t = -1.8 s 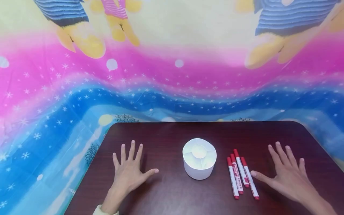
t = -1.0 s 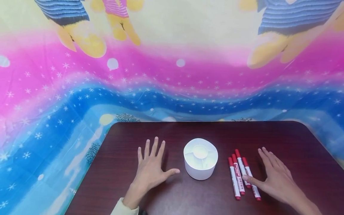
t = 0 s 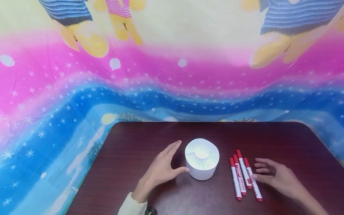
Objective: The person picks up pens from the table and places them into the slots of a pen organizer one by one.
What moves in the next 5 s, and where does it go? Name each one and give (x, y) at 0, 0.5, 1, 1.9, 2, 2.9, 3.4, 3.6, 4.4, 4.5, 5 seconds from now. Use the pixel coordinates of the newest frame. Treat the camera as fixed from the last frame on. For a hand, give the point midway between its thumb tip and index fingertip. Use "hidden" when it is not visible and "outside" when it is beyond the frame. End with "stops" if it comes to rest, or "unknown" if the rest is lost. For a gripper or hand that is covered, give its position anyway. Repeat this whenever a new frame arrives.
red-capped white marker: (253, 180) (253, 180) (255, 179) (245, 165) (242, 162) (230, 142) (226, 137) (225, 138) (219, 141) stops
left hand: (187, 155) (191, 156) (193, 156) stops
right hand: (256, 167) (252, 169) (254, 170) (244, 156) (242, 154) (234, 136) (230, 132) (229, 133) (222, 136) stops

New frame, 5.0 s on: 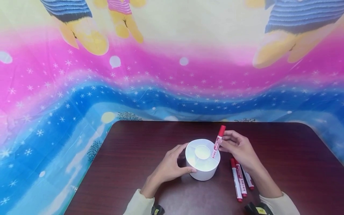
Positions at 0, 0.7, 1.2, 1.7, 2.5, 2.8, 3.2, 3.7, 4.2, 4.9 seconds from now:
red-capped white marker: (218, 142) (215, 143) (193, 142) stops
red-capped white marker: (247, 176) (247, 176) (247, 176) (247, 176) (247, 176) (247, 176) (247, 176) (247, 176) (244, 170) (246, 167)
right hand: (222, 138) (219, 138) (228, 136) (241, 142) (247, 150) (248, 151) (249, 154) (249, 159) stops

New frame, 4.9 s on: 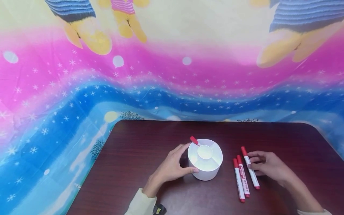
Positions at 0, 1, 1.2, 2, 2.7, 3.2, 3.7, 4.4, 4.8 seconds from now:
red-capped white marker: (250, 168) (245, 158) (243, 157) (234, 148) (228, 142) (226, 140) stops
right hand: (250, 161) (246, 151) (244, 149) (236, 140) (230, 135) (228, 134) (227, 134) (226, 138) (227, 139)

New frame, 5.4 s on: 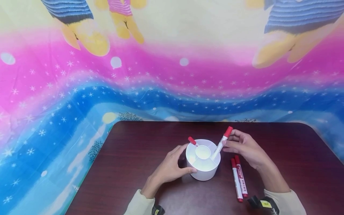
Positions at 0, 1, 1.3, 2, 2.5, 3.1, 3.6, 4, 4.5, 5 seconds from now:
red-capped white marker: (221, 143) (192, 143) stops
right hand: (225, 141) (223, 140) (224, 139) (225, 139) (229, 138) (237, 143) (242, 148) (245, 153) (247, 159) (245, 165)

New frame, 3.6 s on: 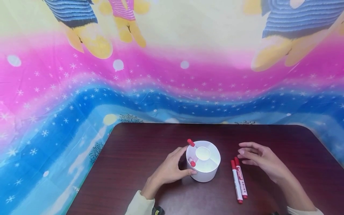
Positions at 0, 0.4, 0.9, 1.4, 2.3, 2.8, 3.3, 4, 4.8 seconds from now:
red-capped white marker: (241, 177) (241, 177) (241, 177) (241, 177) (242, 175) (241, 169) (238, 163) (230, 156) (223, 149)
right hand: (242, 149) (245, 154) (246, 160) (244, 166) (243, 168) (243, 162) (239, 157) (231, 149) (226, 144)

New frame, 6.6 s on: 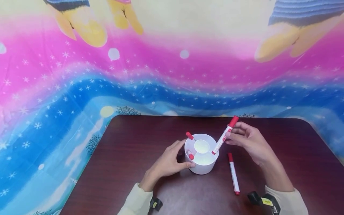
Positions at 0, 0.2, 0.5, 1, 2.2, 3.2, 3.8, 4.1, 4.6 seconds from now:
red-capped white marker: (225, 135) (225, 135) (224, 136) (223, 136) (217, 138) (193, 136) stops
right hand: (228, 132) (228, 133) (227, 134) (226, 134) (219, 134) (231, 132) (239, 144) (238, 153) (237, 163)

